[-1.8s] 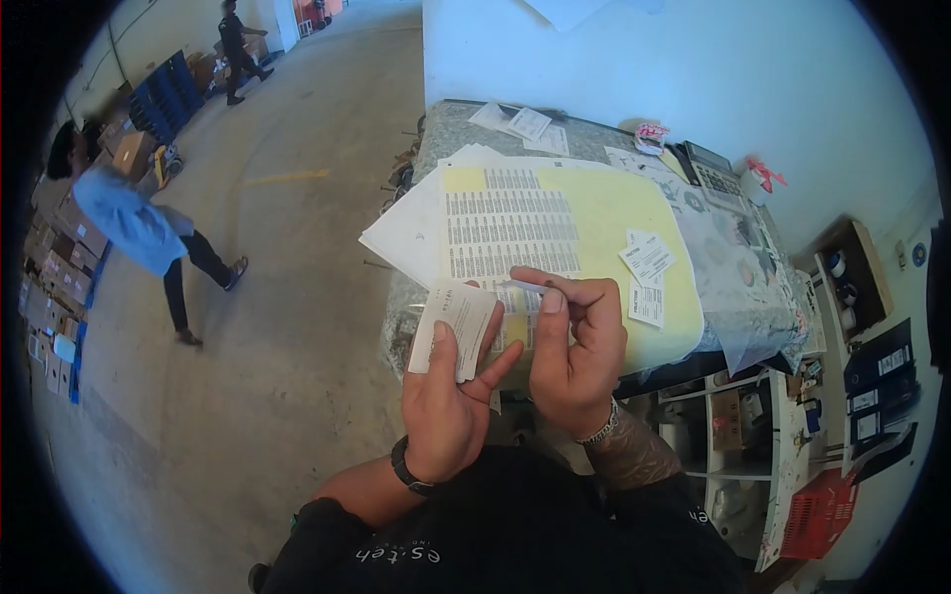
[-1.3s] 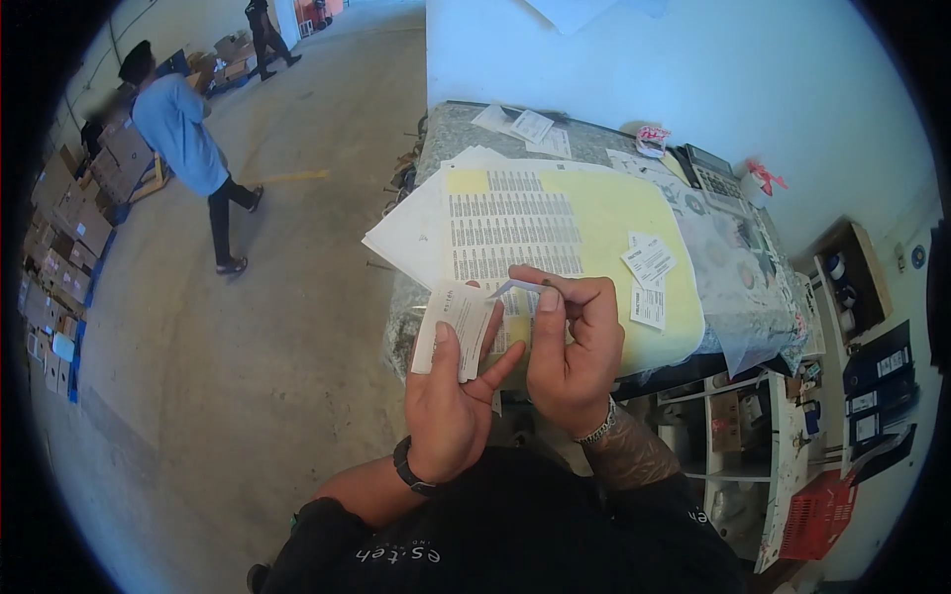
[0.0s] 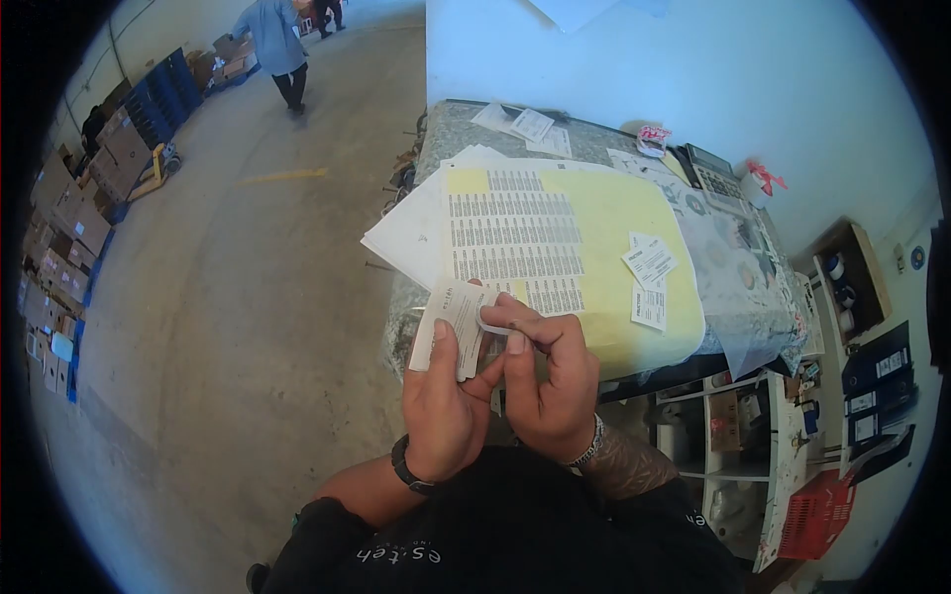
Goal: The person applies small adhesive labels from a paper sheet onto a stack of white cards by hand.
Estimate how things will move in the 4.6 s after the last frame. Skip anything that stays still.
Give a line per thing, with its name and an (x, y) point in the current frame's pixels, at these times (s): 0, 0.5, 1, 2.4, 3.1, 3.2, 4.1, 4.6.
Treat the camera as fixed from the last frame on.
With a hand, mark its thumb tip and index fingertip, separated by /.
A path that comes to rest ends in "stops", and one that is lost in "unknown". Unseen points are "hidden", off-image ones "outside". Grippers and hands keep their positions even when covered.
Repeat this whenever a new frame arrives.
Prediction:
stack of white cards: (453, 327) (454, 326) (447, 322) (455, 340) (464, 348) (464, 348) (457, 351) (448, 344)
small adhesive label: hidden hidden hidden (638, 193) (509, 329) (504, 329) (483, 339) hidden
left hand: (437, 322)/(462, 285) (437, 325)/(466, 290) (438, 322)/(458, 288) (448, 337)/(465, 302) (460, 347)/(474, 308) (459, 347)/(473, 307) (451, 351)/(478, 312) (439, 341)/(465, 305)
right hand: (517, 335)/(518, 324) (500, 345)/(499, 322) (487, 369)/(492, 355) (645, 205)/(649, 193) (520, 359)/(532, 337) (520, 360)/(529, 337) (493, 363)/(496, 347) (485, 388)/(479, 356)

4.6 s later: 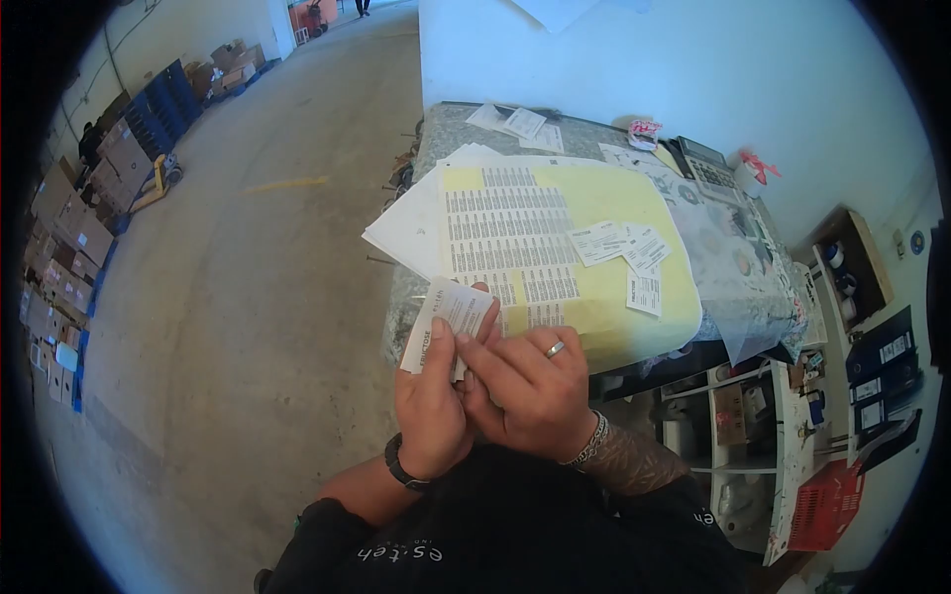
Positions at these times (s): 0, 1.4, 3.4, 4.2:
stack of white cards: (444, 327) (460, 342) (465, 365) (464, 355)
white printed card: hidden (508, 335) (637, 242) (637, 242)
left hand: (436, 322)/(461, 290) (478, 343)/(487, 304) (462, 360)/(486, 326) (462, 348)/(483, 316)
right hand: (480, 369)/(474, 336) (539, 321)/(552, 308) (537, 337)/(533, 308) (569, 340)/(558, 311)

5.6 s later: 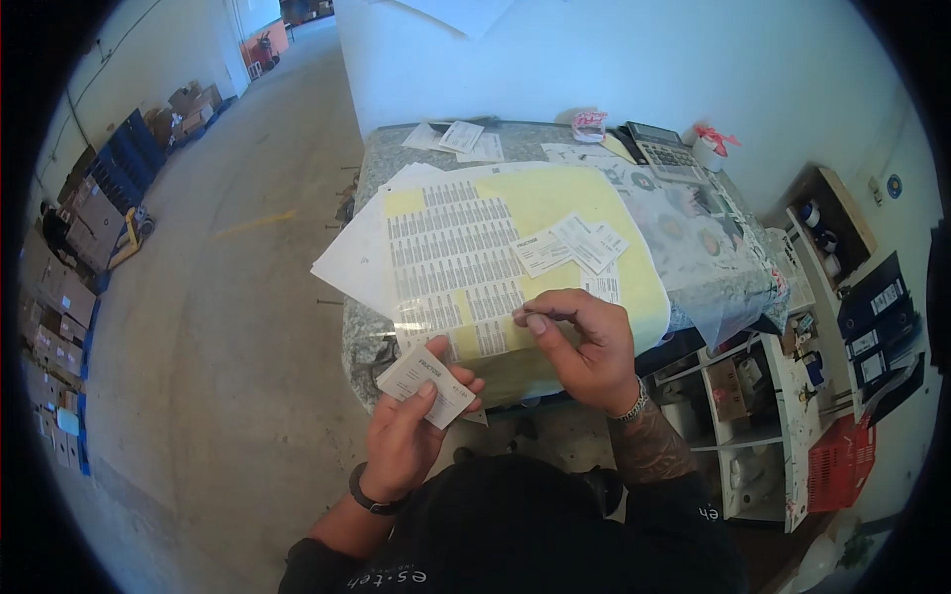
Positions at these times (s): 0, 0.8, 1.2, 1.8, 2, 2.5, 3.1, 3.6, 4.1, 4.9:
small adhesive label: (522, 312) (477, 375) (459, 398) (471, 375) (476, 373) (473, 372) (473, 373) (489, 350) (452, 406) hidden
left hand: (424, 386)/(439, 342) (380, 354)/(463, 339) (393, 358)/(462, 338) (434, 370)/(466, 339) (450, 387)/(449, 335) (451, 383)/(435, 343) (429, 370)/(444, 342) (416, 360)/(449, 336) (392, 346)/(470, 339) (393, 347)/(461, 330)
right hand: (537, 323)/(533, 309) (504, 377)/(498, 363) (493, 383)/(471, 378) (498, 375)/(481, 348) (501, 370)/(493, 340) (502, 367)/(502, 335) (507, 348)/(514, 321) (508, 345)/(526, 328) (464, 408)/(469, 382) (455, 407)/(458, 389)

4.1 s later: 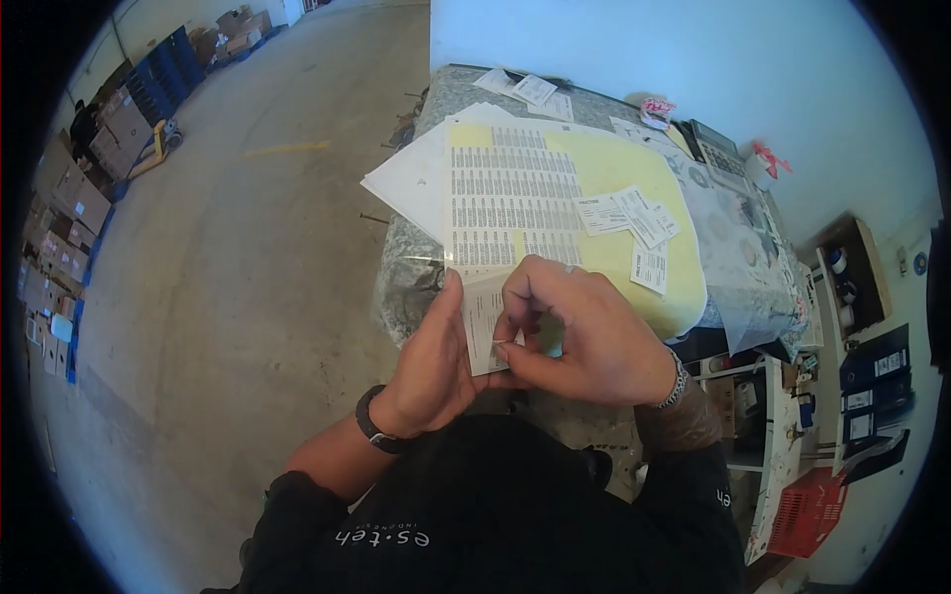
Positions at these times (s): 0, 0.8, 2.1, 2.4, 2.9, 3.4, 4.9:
stack of white cards: (484, 322) (478, 324) (489, 329) (485, 323) (451, 303) (468, 362) (465, 352)
white printed card: hidden hidden hidden hidden hidden (513, 327) (642, 208)
left hand: (447, 268)/(524, 280) (448, 269)/(516, 269) (447, 287)/(510, 296) (437, 275)/(511, 288) (415, 278)/(477, 261) (359, 337)/(433, 281) (457, 325)/(514, 332)
right hand: (511, 348)/(525, 320) (499, 346)/(510, 326) (494, 340)/(488, 299) (484, 346)/(479, 292) (483, 348)/(519, 254) (541, 350)/(533, 329) (565, 313)/(560, 288)

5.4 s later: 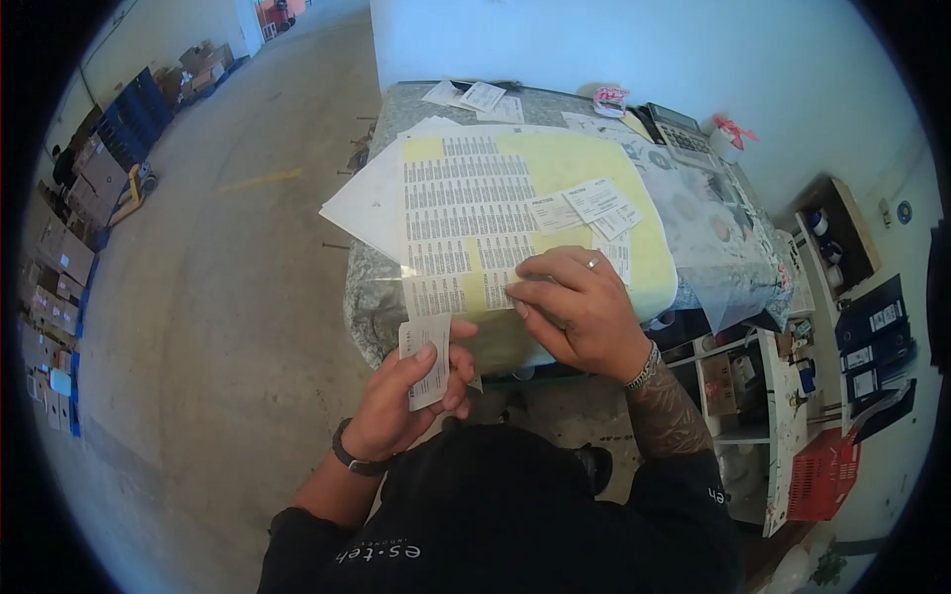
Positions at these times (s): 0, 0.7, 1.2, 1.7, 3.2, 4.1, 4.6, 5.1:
stack of white cards: (425, 359) (421, 350) (428, 346) hidden (424, 348) (429, 346) (407, 341) (404, 339)
white printed card: hidden hidden hidden hidden hidden (481, 332) (602, 215) (603, 214)
small adhesive label: hidden (515, 280) (457, 332) (443, 323) hidden hidden hidden hidden
left hand: (422, 343)/(468, 329) (425, 339)/(459, 310) (373, 308)/(456, 312) unknown
right hand: (528, 313)/(521, 291) (535, 292)/(533, 274) (494, 360)/(482, 337) (477, 346)/(461, 330) (467, 385)/(444, 356) (511, 303)/(510, 290) (610, 223)/(611, 216) (514, 315)/(507, 281)

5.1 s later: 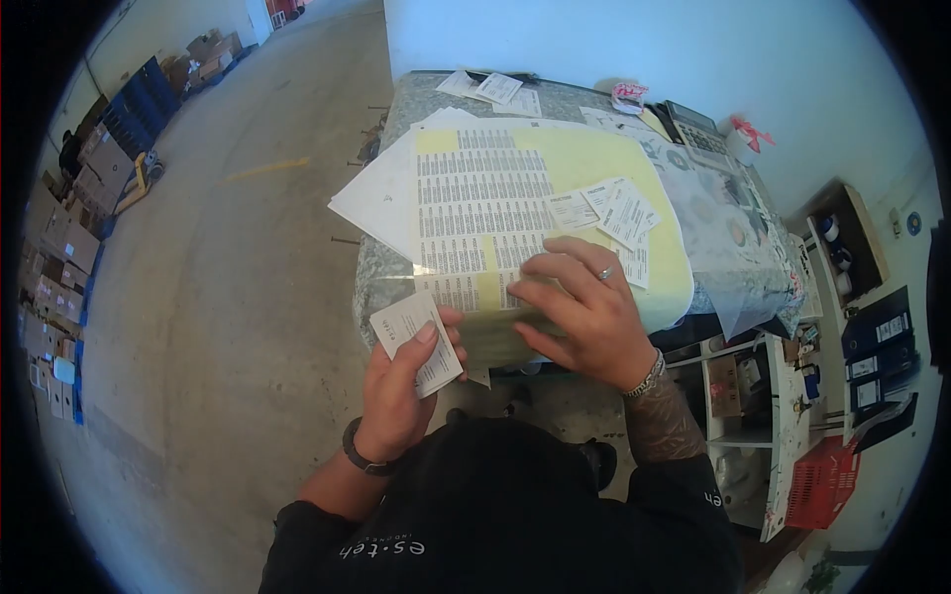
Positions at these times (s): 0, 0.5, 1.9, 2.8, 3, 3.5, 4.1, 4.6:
stack of white cards: (416, 342) (416, 342) (447, 350) (443, 354) (438, 352) (453, 361) (446, 361) (423, 352)
white printed card: hidden hidden hidden hidden hidden hidden (580, 241) (633, 223)
small adhesive label: hidden (513, 289) (460, 326) (454, 327) hidden hidden hidden hidden
left hand: (422, 329)/(451, 312) (423, 331)/(451, 313) (398, 313)/(475, 313) (400, 317)/(470, 312) (396, 318)/(465, 315) (411, 325)/(486, 338) (408, 321)/(482, 332) (380, 315)/(460, 322)
right hand: (530, 319)/(525, 285) (534, 312)/(525, 289) (494, 355)/(484, 343) (489, 367)/(471, 342) (489, 377)/(470, 351) (497, 342)/(501, 300) (619, 222)/(603, 208) (520, 317)/(508, 281)

